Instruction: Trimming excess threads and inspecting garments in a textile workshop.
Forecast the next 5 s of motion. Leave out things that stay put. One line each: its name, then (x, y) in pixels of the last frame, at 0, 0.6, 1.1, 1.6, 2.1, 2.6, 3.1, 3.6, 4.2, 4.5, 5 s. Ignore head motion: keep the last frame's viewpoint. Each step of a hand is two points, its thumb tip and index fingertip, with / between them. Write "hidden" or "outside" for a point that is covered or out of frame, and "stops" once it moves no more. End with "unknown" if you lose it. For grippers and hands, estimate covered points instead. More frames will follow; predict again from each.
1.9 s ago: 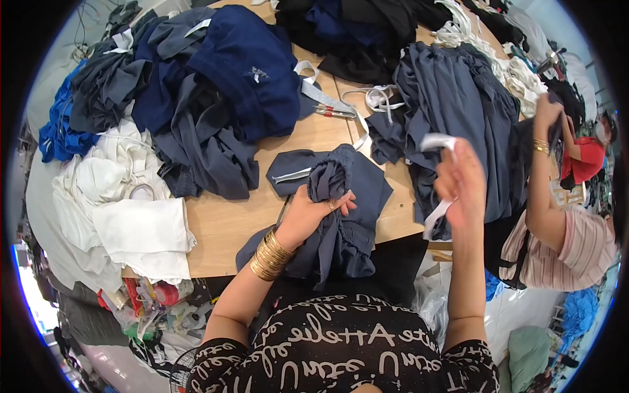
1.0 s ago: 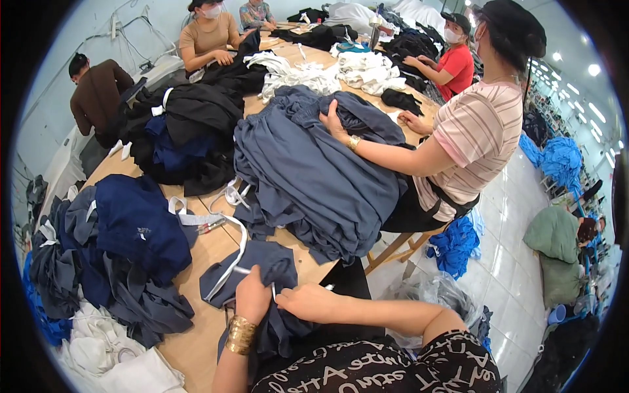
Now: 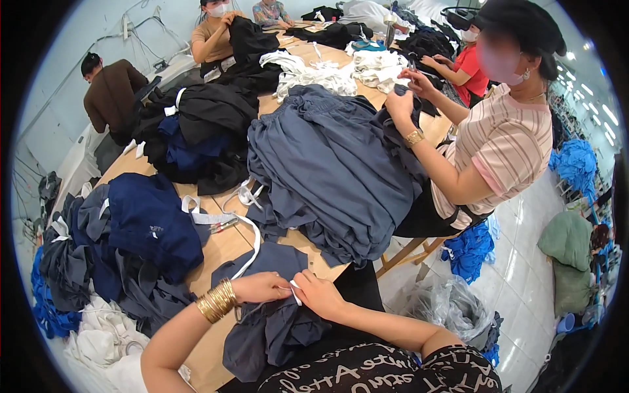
short white fabric strip: (296, 291) (290, 293) (278, 286) (276, 297) (287, 289) (279, 299) (295, 301) (306, 294) (300, 316) (293, 311) (286, 319)
left hand: (292, 299)/(288, 294) (283, 296)/(289, 297) (285, 296)/(290, 299) (280, 309)/(283, 313) (283, 309)/(281, 312) (277, 304)/(281, 308) (288, 304)/(292, 306) (290, 316)/(289, 319) (301, 302)/(308, 305) (303, 321)/(307, 321) (293, 321)/(299, 328)
right hand: (294, 288)/(300, 283) (290, 296)/(294, 292) (299, 268)/(283, 265) (289, 311)/(289, 305) (290, 314)/(290, 309) (291, 313)/(288, 301) (301, 295)/(307, 306) (332, 214)/(338, 229) (260, 370)/(262, 361) (267, 271)/(273, 281) (308, 322)/(301, 319)

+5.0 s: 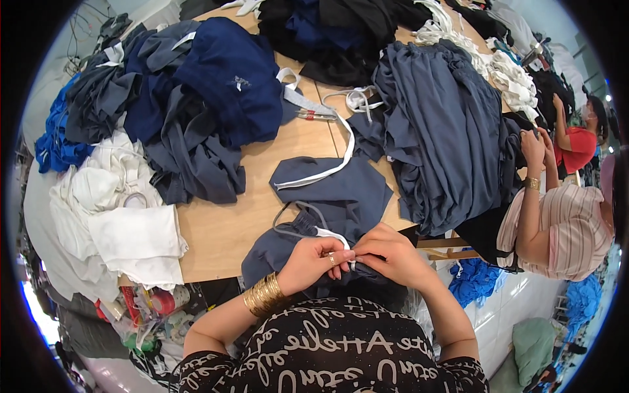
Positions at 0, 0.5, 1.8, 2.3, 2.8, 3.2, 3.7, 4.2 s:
slate gray drawstring shorts: (324, 216) (324, 216) (326, 214) (296, 202) (310, 184) (291, 188) (264, 216) (317, 183)
short white fabric strip: (342, 246) (349, 243) (288, 183) (247, 164) (273, 159) (270, 169) (266, 180) hidden
left hand: (350, 252)/(348, 262) (348, 261)/(347, 254) (296, 190)/(297, 186) (249, 170)/(254, 160) (225, 155)/(224, 149) (231, 164)/(248, 161) (195, 183)/(231, 170) (216, 177)/(223, 154)
right hand: (363, 261)/(359, 255) (361, 260)/(362, 254) (375, 192)/(376, 174) (360, 190)/(357, 182) (369, 141)/(362, 127) (282, 234)/(266, 201) (269, 200)/(263, 155) (371, 92)/(363, 100)

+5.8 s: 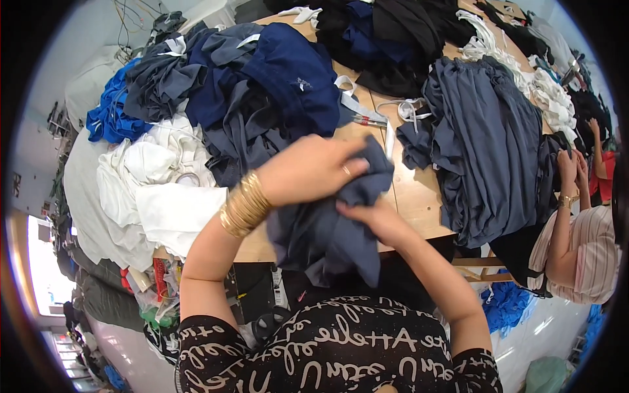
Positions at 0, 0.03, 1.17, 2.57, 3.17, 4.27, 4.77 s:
slate gray drawstring shorts: (329, 221) (337, 226) (376, 172) (343, 178) (317, 182) (327, 185) (327, 195)
left hand: (355, 161)/(354, 140) (366, 174)/(368, 154) (393, 169)/(392, 150) (304, 105)/(316, 98) (305, 210)/(293, 199) (292, 140)/(306, 143) (295, 142)/(305, 149)
right hand: (337, 218)/(335, 196) (341, 197)/(336, 182) (361, 187)/(389, 134) (339, 197)/(341, 166) (341, 209)/(334, 203) (320, 184)/(333, 207) (353, 180)/(374, 194)

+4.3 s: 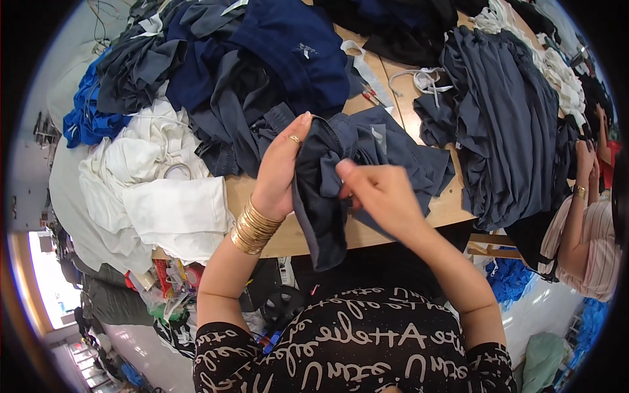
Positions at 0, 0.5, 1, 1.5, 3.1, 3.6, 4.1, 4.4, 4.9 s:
slate gray drawstring shorts: (349, 172) (349, 185) (349, 188) (386, 170) (452, 143) (372, 174) (372, 226) (381, 255) (211, 270)
left hand: (303, 118)/(321, 120) (306, 119)/(320, 128) (312, 126)/(329, 129) (355, 232)/(354, 220) outside (115, 110)/(123, 65) (125, 184)/(138, 172) (273, 282)/(272, 210) (131, 313)/(106, 232)
right hand: (341, 171)/(356, 196) (382, 166)/(406, 183) (389, 170)/(389, 143) (404, 165)/(403, 132) (520, 83)/(549, 41) (399, 139)/(398, 137) (383, 296)/(350, 230) (292, 320)/(279, 307) (418, 99)/(412, 54)

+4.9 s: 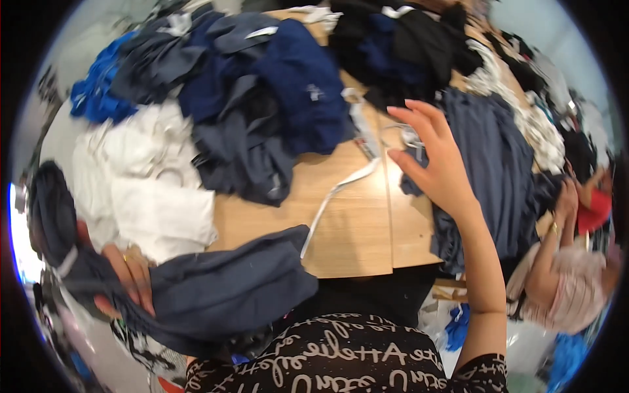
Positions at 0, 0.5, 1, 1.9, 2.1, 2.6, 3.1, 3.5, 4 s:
slate gray drawstring shorts: (187, 285) (184, 237) (196, 224) (228, 237) (222, 229) stops
short white fabric strip: (67, 262) (150, 185) (171, 183) (216, 168) stops
crumpled gray garment: (244, 147) (232, 136) (234, 133) (251, 115) (254, 115) (269, 118) stops
slate gray shorts: hidden hidden hidden hidden hidden (483, 160) (496, 174) (419, 243) (273, 268)
left hand: (108, 311)/(98, 224) (165, 205)/(127, 185) (183, 201)/(148, 181) (220, 186)/(196, 165) (245, 199)/(241, 186) (285, 300)/(288, 297) (311, 304)/(317, 291) (328, 234)/(344, 236) (222, 277)/(246, 255)
right hand: (396, 151)/(397, 113) (269, 118)/(254, 114) (269, 121)/(266, 118) (273, 130)/(250, 126) (283, 155)/(262, 145) (469, 170)/(467, 163) (509, 155)/(513, 148) (362, 318)/(347, 305) (324, 270)/(322, 260)

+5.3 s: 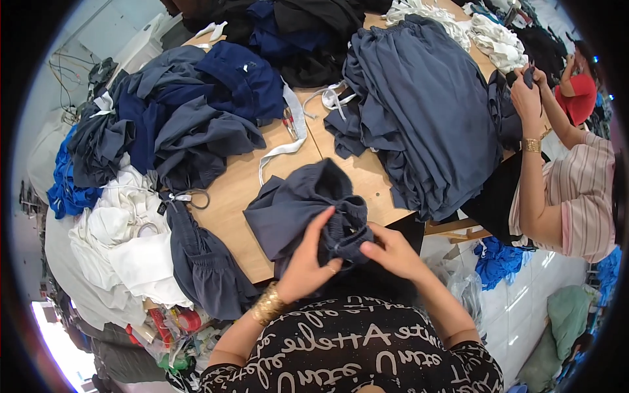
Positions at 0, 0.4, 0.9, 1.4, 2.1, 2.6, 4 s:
left hand: (339, 262)/(330, 210) (341, 232)/(340, 209) (371, 130)/(366, 131) (422, 99)/(421, 97) (430, 92)/(429, 91) (425, 93)/(426, 93) (425, 89)/(426, 94)
right hand: (358, 246)/(354, 231) (381, 202)/(389, 185) (374, 190)/(377, 179) (444, 143)/(441, 137) (434, 115)/(440, 99) stops

